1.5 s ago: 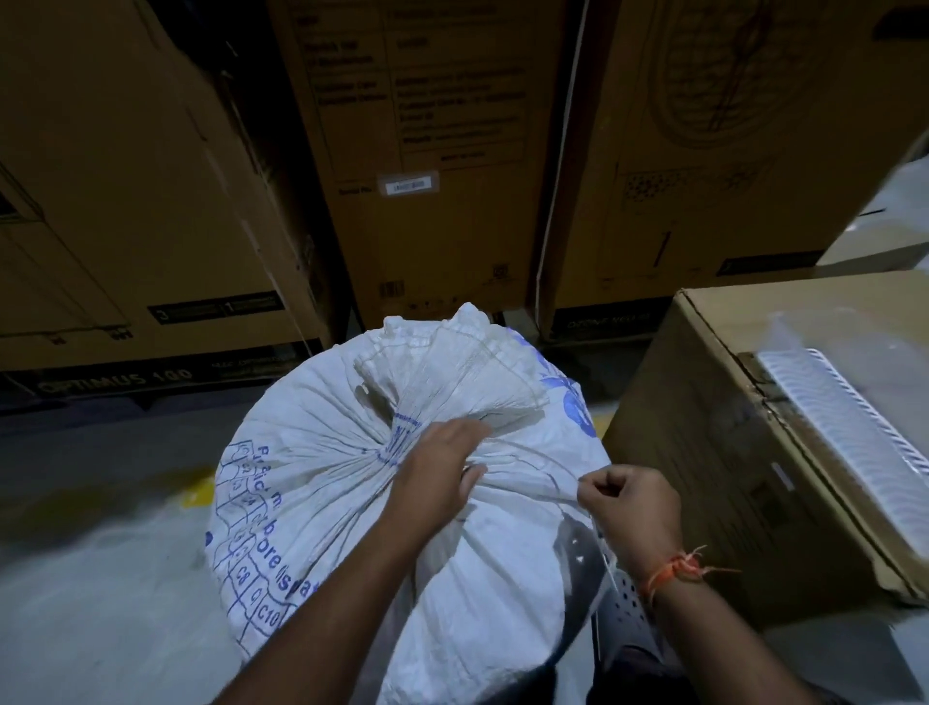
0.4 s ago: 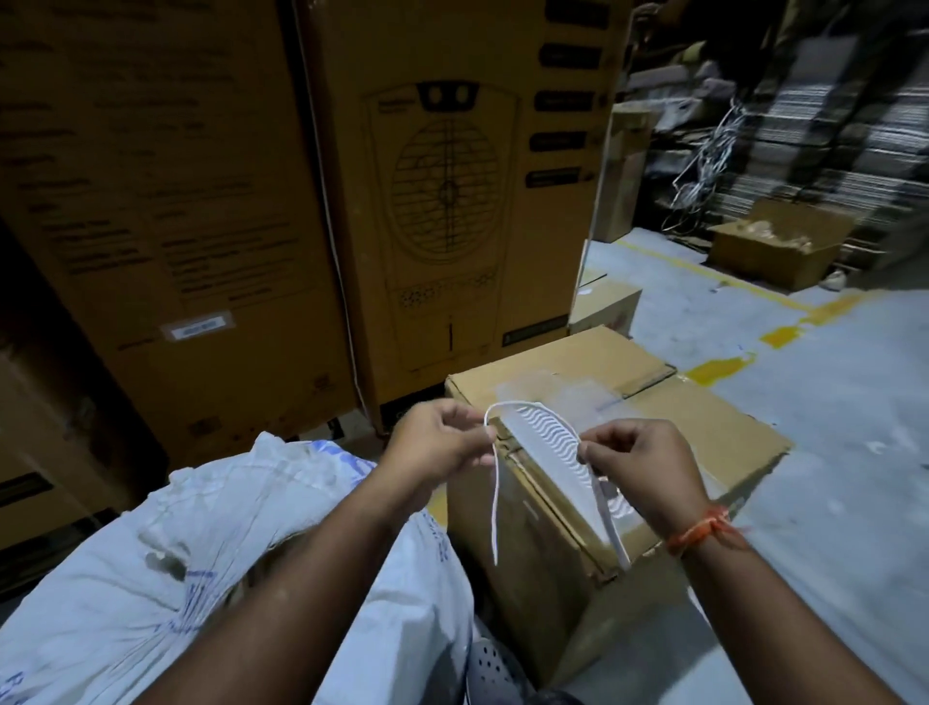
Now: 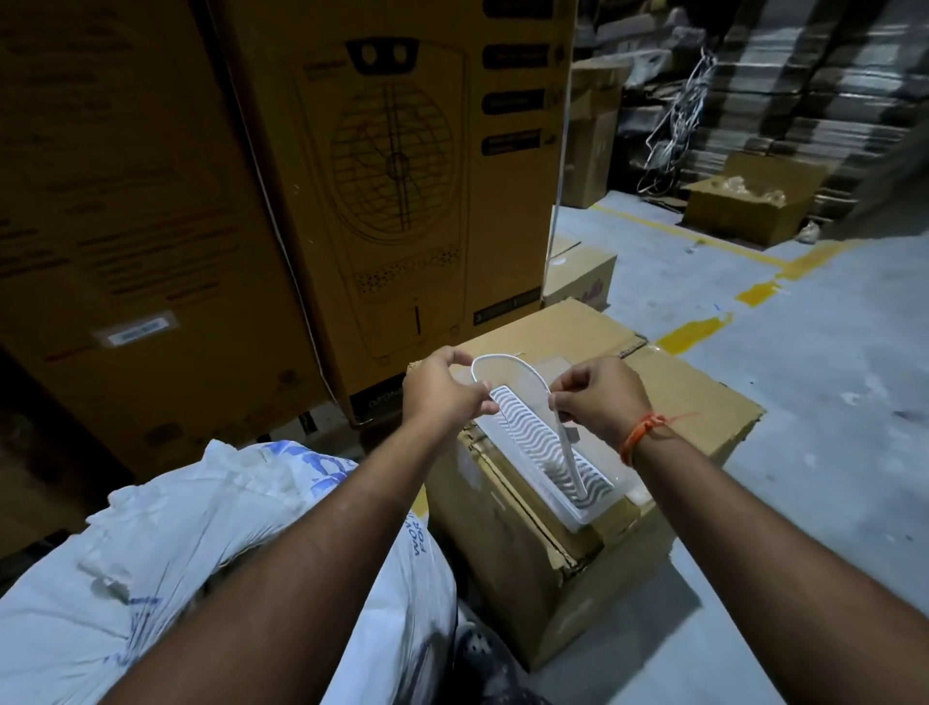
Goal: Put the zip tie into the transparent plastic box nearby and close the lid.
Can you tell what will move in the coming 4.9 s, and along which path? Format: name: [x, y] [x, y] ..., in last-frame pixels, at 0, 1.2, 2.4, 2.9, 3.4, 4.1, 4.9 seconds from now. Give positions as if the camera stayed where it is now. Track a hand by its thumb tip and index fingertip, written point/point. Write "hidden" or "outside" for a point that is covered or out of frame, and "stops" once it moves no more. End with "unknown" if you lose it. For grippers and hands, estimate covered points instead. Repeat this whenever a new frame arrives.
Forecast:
white zip tie: [525, 365] [545, 407] [552, 433] [552, 433] [552, 433] hidden hidden
transparent plastic lid: [559, 381] [559, 381] [612, 430] [624, 417] [598, 349] [548, 409] [544, 425]
left hand: [488, 385]/[473, 363] [504, 404]/[498, 397] [536, 384]/[553, 379] [560, 366]/[576, 355] [518, 286]/[512, 294] [461, 364]/[475, 344] [487, 367]/[486, 348]
right hand: [554, 400]/[551, 402] [560, 416]/[555, 415] [653, 472]/[658, 462] [682, 449]/[684, 433] [683, 398]/[661, 400] [609, 457]/[615, 454] [582, 460]/[619, 435]

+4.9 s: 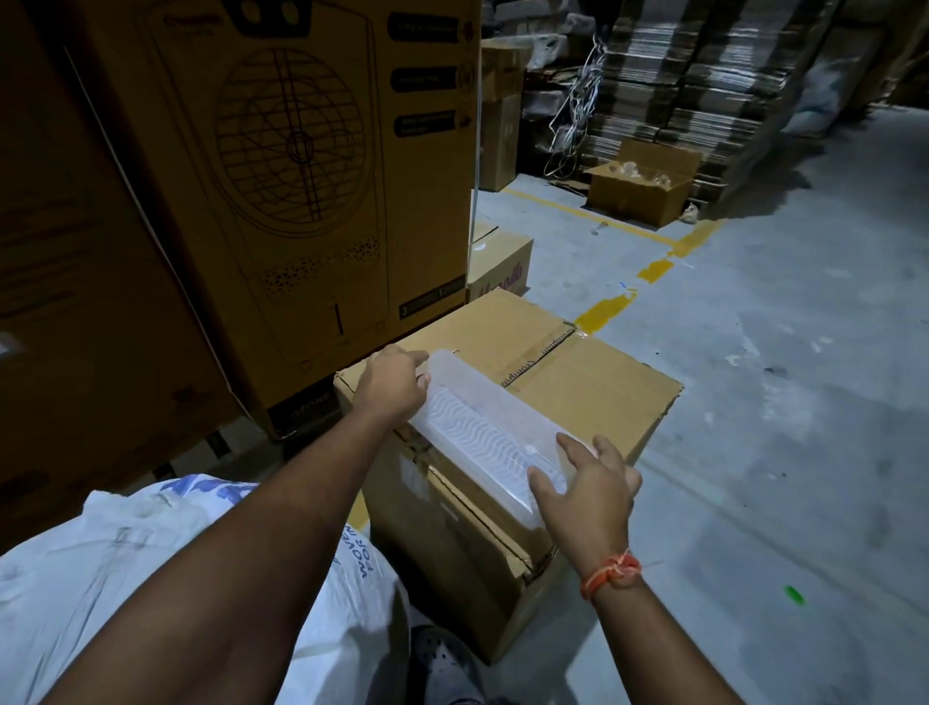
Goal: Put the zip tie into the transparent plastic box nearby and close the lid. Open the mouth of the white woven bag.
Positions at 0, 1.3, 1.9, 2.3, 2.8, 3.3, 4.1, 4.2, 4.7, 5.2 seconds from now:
transparent plastic lid: [489, 427] [495, 426] [494, 429] [495, 427] [439, 425] stops
transparent plastic box with white wavy insert: [482, 448] [486, 449] [483, 451] [484, 443] [494, 403] stops
white woven bag: [203, 603] [203, 603] [203, 603] [203, 603] [203, 603] [203, 603] outside outside outside outside
left hand: [425, 372]/[420, 351] [449, 342]/[427, 355] [416, 357]/[405, 371] [403, 378]/[398, 383] [318, 452]/[319, 459] outside [28, 661]/[22, 675] outside outside outside
right hand: [535, 464]/[567, 433] [529, 442]/[560, 416] [550, 485]/[564, 504] [546, 502]/[555, 510] [500, 545]/[513, 519] outside [93, 627]/[120, 567] [82, 637]/[98, 576] outside outside

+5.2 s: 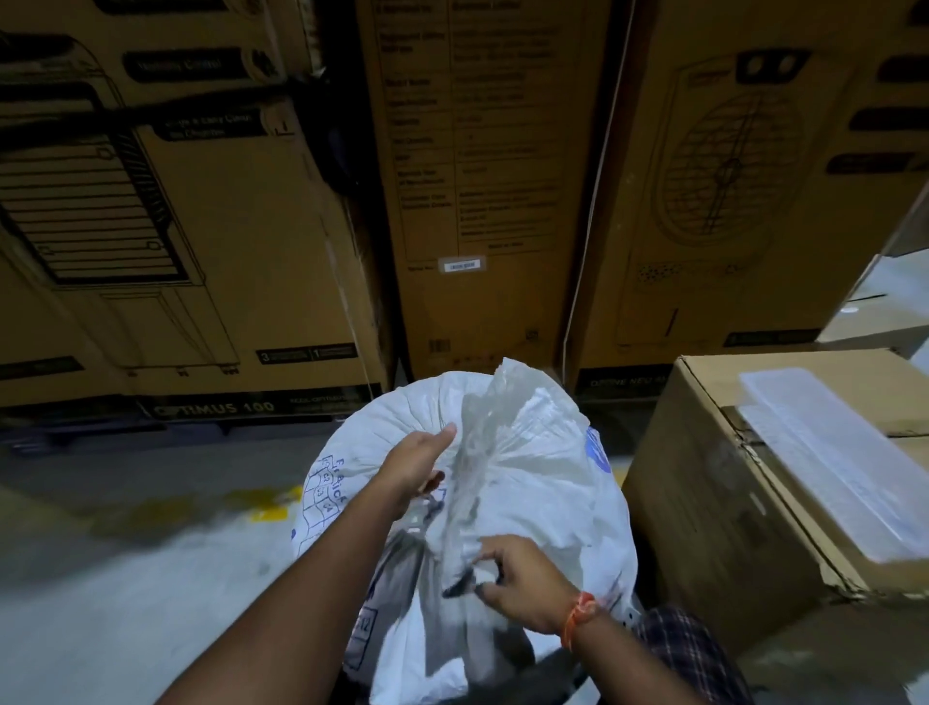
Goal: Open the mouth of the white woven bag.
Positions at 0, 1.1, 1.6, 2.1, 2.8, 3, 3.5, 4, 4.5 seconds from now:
white woven bag: [467, 523] [459, 487] [451, 468] [457, 500] [467, 498] [470, 494] [463, 483] [455, 470] [462, 507]
left hand: [454, 423]/[443, 445] [371, 430]/[403, 441] [351, 386]/[404, 395] [321, 429]/[330, 467] [481, 460]/[508, 440] [480, 440]/[505, 441] unknown
right hand: [482, 588]/[457, 571] [528, 466]/[527, 457] [493, 406]/[486, 394] [592, 483]/[592, 472] [488, 511]/[541, 468] [501, 504]/[530, 463] unknown

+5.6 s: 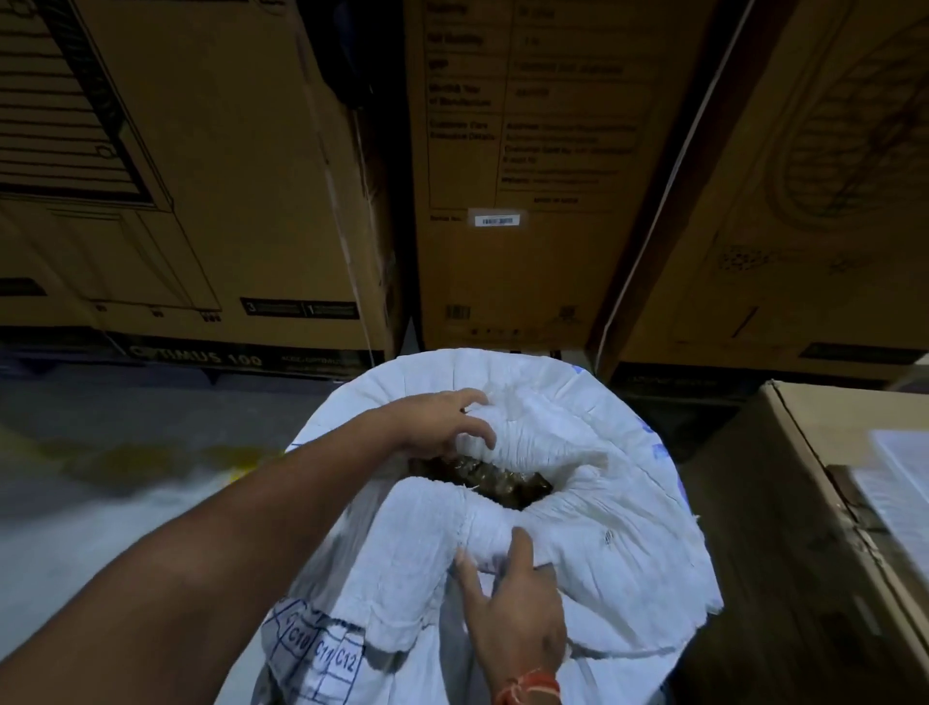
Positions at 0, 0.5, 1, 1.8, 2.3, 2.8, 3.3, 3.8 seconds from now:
white woven bag: [486, 531] [483, 536] [455, 517] [476, 517] [483, 507] [477, 500] [484, 505] [479, 509]
left hand: [446, 450]/[486, 442] [437, 355]/[434, 337] [435, 378]/[428, 361] [375, 464]/[376, 430] [444, 452]/[462, 419] [372, 463]/[374, 369] [435, 394]/[471, 378] [442, 373]/[452, 354]

